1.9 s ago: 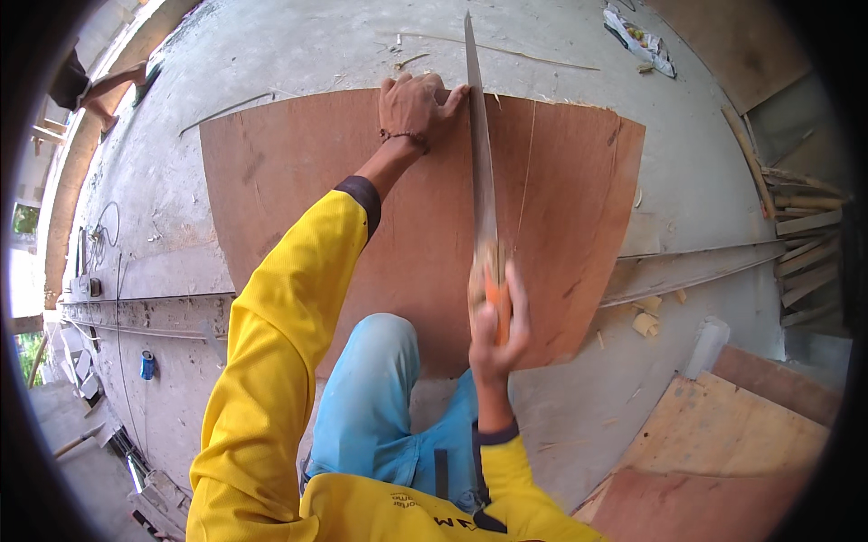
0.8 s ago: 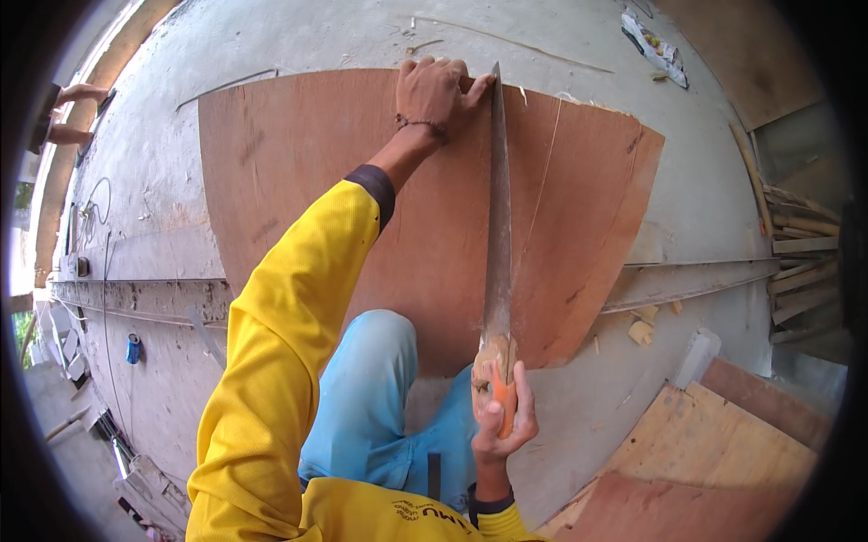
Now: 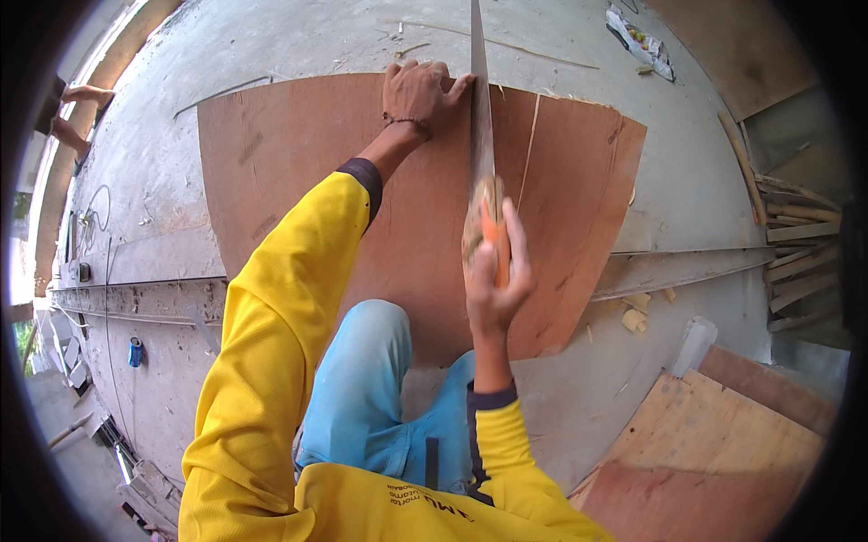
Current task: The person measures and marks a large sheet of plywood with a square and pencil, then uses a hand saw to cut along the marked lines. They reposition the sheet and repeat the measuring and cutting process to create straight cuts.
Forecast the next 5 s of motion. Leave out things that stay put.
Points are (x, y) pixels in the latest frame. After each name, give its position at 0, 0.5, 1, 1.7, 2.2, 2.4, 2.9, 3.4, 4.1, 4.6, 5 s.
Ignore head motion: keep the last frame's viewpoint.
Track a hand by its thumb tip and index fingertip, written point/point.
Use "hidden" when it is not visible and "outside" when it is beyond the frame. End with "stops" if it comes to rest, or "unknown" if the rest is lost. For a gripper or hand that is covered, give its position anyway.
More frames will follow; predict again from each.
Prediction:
hand saw with orange and wood handle: (483, 149) (482, 158) (477, 178) (489, 279) (483, 287) (470, 195) (485, 137) (483, 142) (477, 295) (479, 296) (472, 216)
right hand: (490, 253)/(512, 217) (492, 254)/(513, 218) (485, 278)/(504, 243) (493, 376)/(513, 336) (482, 384)/(500, 346) (474, 283)/(497, 247) (488, 241)/(506, 210) (491, 244)/(508, 214) (482, 387)/(498, 349) (483, 390)/(499, 353) (479, 309)/(499, 276)

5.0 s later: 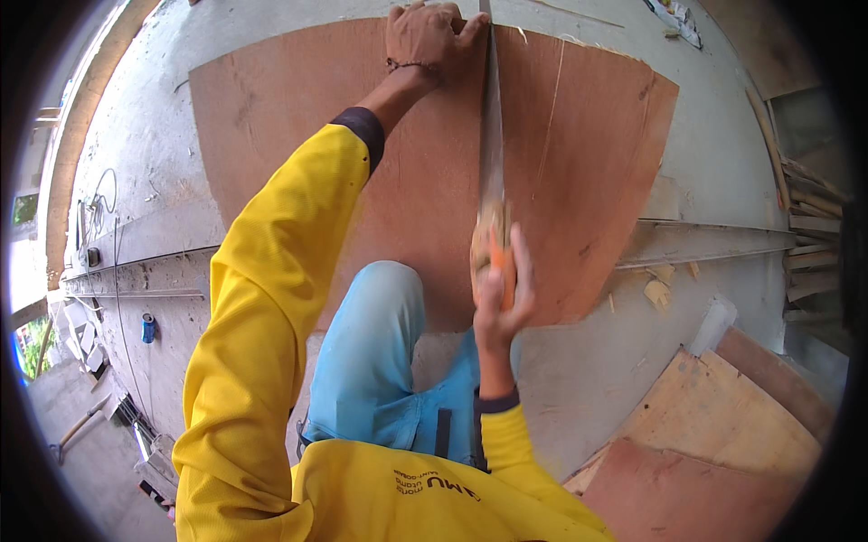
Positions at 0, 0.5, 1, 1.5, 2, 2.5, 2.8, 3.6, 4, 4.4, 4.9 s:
hand saw with orange and wood handle: (492, 169) (492, 181) (493, 162) (493, 171) (488, 190) (493, 219) (491, 238) (488, 267) (486, 207) (491, 181) (494, 184)
right hand: (498, 273)/(521, 238) (496, 285)/(516, 248) (496, 268)/(515, 231) (495, 279)/(511, 243) (489, 296)/(508, 258) (491, 333)/(512, 296) (497, 334)/(514, 298) (491, 367)/(507, 330) (487, 313)/(505, 277) (497, 280)/(512, 246) (489, 279)/(505, 247)

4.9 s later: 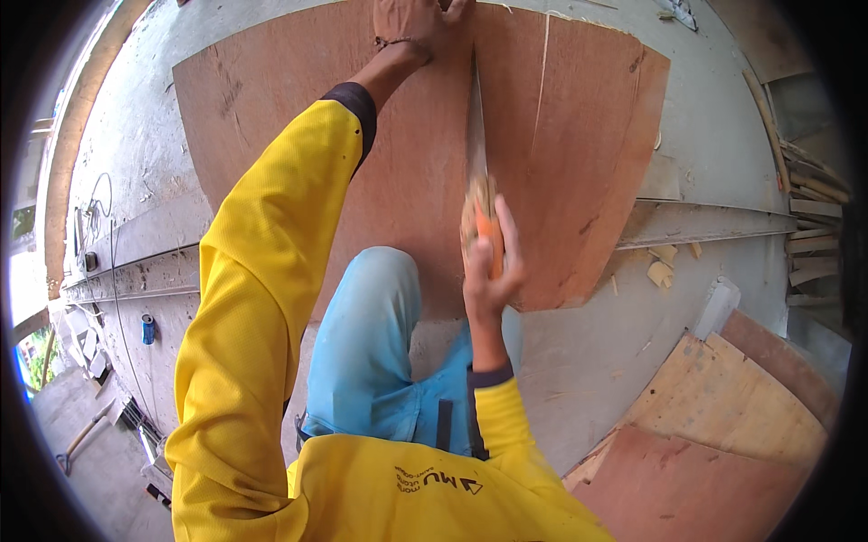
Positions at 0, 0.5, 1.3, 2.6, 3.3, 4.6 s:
hand saw with orange and wood handle: (477, 160) (471, 183) (478, 294) (539, 208) (406, 142) (396, 110)
left hand: outside/(423, 6) outside/(424, 4) outside/(435, 2) outside outside/(362, 11) outside/(375, 10)
right hand: (478, 257)/(493, 224) (472, 283)/(487, 248) (484, 388)/(497, 352) (520, 392)/(540, 336) (416, 265)/(441, 217) (404, 229)/(431, 182)

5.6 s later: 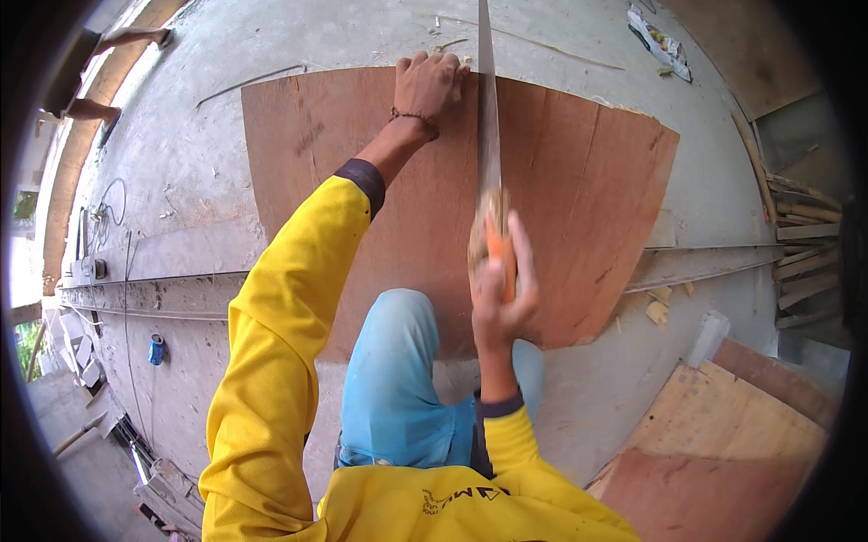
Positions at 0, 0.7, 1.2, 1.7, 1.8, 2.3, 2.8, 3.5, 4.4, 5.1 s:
hand saw with orange and wood handle: (490, 163) (492, 258) (489, 232) (498, 245) (494, 148) (485, 262) (481, 247) (478, 208) (490, 279) (486, 129)
left hand: (466, 67)/(455, 72) (475, 69)/(461, 71) (470, 65)/(460, 69) (472, 68)/(461, 72) (468, 72)/(456, 72) (460, 83)/(451, 74) (467, 80)/(458, 72) (465, 77)/(455, 70) (468, 73)/(461, 64) (471, 81)/(458, 69)
right hand: (500, 262)/(519, 223) (501, 360)/(517, 311) (494, 330)/(511, 290) (508, 340)/(523, 301) (505, 240)/(518, 207) (490, 350)/(507, 309) (486, 342)/(504, 301) (483, 314)/(498, 276) (496, 373)/(511, 333) (496, 214)/(507, 181)

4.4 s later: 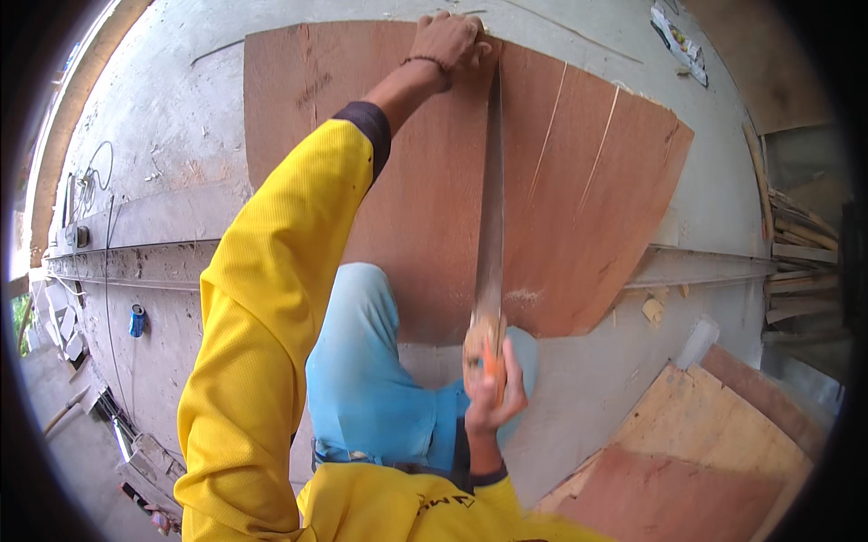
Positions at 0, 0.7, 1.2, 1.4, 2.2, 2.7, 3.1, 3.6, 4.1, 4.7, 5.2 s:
hand saw with orange and wood handle: (491, 260) (498, 100) (487, 253) (503, 103) (483, 283) (482, 281) (483, 229) (492, 215) (483, 205) (481, 276) (484, 260)
right hand: (493, 362)/(509, 320) (502, 190)/(514, 158) (487, 350)/(504, 312) (500, 205)/(515, 176) (486, 376)/(500, 337) (485, 376)/(500, 336) (487, 323)/(505, 284) (491, 320)/(508, 282) (488, 299)/(498, 265) (490, 377)/(501, 339) (490, 366)/(504, 327)

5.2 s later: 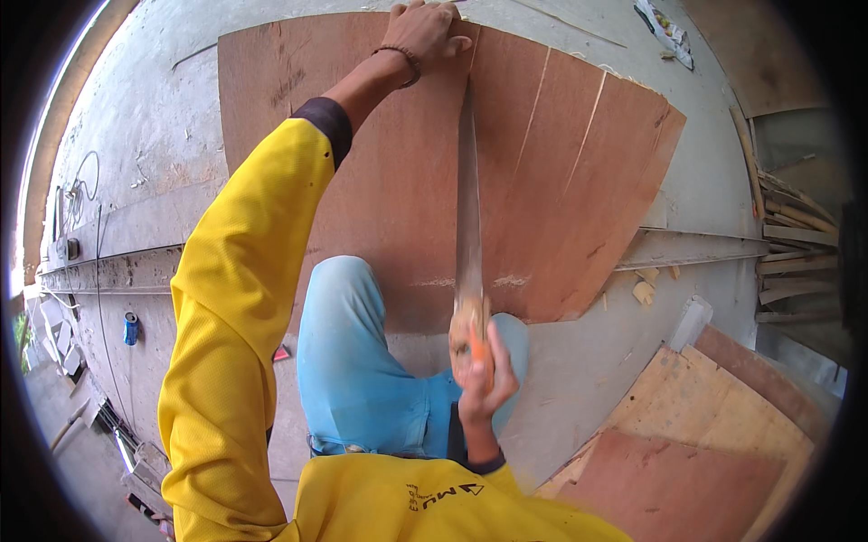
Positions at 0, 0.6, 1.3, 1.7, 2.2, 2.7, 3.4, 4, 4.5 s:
hand saw with orange and wood handle: (469, 247) (477, 223) (457, 180) (455, 239) (454, 260) (441, 287) (453, 246) (453, 294) (458, 304)
left hand: (457, 37)/(443, 19) (464, 39)/(449, 20) (477, 34)/(446, 22) stops
right hand: (480, 355)/(492, 314) (488, 336)/(506, 290) (461, 277)/(479, 242) (470, 340)/(484, 301) (456, 370)/(469, 334) (442, 392)/(455, 354) (453, 356)/(467, 318) (461, 385)/(474, 346) (466, 394)/(477, 354)

